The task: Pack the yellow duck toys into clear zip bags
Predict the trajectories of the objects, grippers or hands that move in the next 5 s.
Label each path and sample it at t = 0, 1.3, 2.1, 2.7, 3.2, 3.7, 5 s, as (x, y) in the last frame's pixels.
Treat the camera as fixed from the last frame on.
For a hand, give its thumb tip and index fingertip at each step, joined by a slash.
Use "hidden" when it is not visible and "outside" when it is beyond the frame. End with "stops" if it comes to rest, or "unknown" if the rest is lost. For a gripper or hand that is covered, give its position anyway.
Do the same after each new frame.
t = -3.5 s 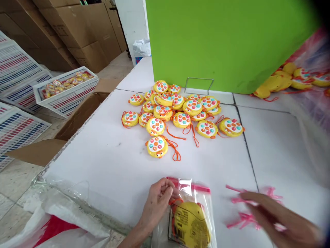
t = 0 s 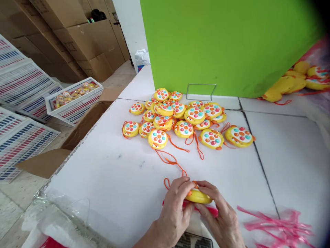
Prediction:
yellow duck toy: (198, 195) (201, 205) (213, 211) (221, 212) (230, 233) hidden hidden
left hand: (184, 204)/(197, 187) (183, 208)/(188, 194) (203, 235)/(202, 232) (199, 231)/(202, 225) (194, 232)/(200, 224) (201, 239)/(204, 236) unknown
right hand: (200, 201)/(198, 190) (210, 216)/(203, 204) (218, 223)/(220, 213) (232, 219)/(226, 202) (243, 235)/(235, 214) unknown

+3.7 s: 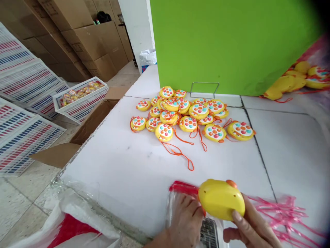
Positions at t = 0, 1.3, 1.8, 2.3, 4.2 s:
yellow duck toy: hidden hidden hidden (194, 231) (206, 235)
clear zip bag: (197, 222) hidden hidden (198, 220) (200, 229)

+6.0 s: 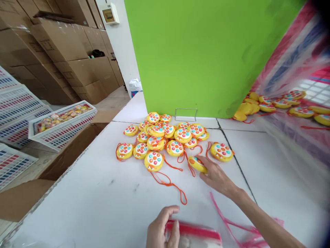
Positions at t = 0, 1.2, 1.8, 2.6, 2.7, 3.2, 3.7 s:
yellow duck toy: (198, 165) (205, 218) (206, 229) outside outside (195, 241) (194, 237)
small knife: hidden hidden hidden outside outside (211, 231) (208, 233)
left hand: (177, 215)/(179, 203) outside (173, 199)/(177, 203) (200, 242)/(195, 223) (200, 244)/(196, 222) (196, 234)/(191, 216) (192, 229)/(189, 213)
right hand: (204, 172)/(194, 158) (214, 224)/(206, 209) (215, 235)/(207, 219) outside outside (214, 236)/(214, 243) (208, 232)/(211, 242)

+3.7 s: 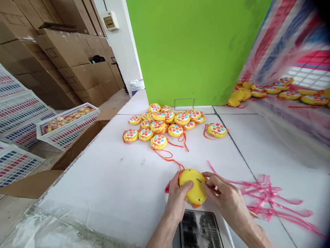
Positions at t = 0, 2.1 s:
left hand: (192, 182)/(189, 173) (179, 173)/(187, 173)
right hand: (205, 182)/(208, 189) (241, 191)/(239, 184)

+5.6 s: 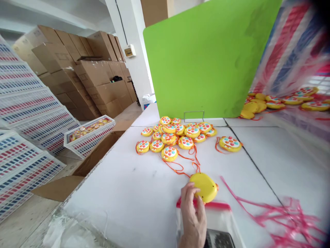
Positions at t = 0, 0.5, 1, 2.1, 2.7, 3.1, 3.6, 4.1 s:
yellow duck toy: (203, 187) (202, 187) (202, 187) (235, 237) (234, 236) (214, 207) (217, 213) (218, 217)
clear zip bag: (211, 227) (211, 227) (211, 227) (211, 227) (211, 227) (211, 227) outside outside
left hand: (195, 195)/(199, 191) (186, 190)/(187, 185) (189, 240)/(186, 214) (205, 224)/(208, 229) (212, 228)/(217, 228) (217, 232)/(221, 235) (194, 221)/(198, 221) (191, 208)/(194, 216)

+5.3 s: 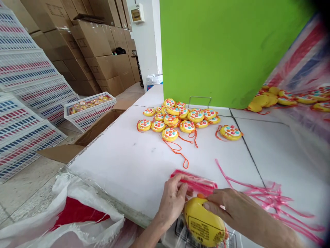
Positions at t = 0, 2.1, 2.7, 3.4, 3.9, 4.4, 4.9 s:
yellow duck toy: (204, 222) (211, 229) (210, 230) (188, 199) hidden hidden hidden
clear zip bag: (201, 217) (207, 223) (207, 226) (185, 195) hidden hidden hidden
yellow duck toy: (231, 132) (231, 132) (231, 132) (231, 132) (231, 130) (209, 142) (190, 171)
left hand: (189, 183)/(191, 181) (188, 189)/(189, 192) (187, 186)/(187, 190) (165, 175)/(161, 177) unknown
right hand: (204, 198)/(208, 208) (290, 208)/(289, 191) (225, 200)/(229, 207) (239, 175)/(226, 173) (230, 136)/(234, 130) (206, 152)/(212, 128) (206, 179)/(206, 158)

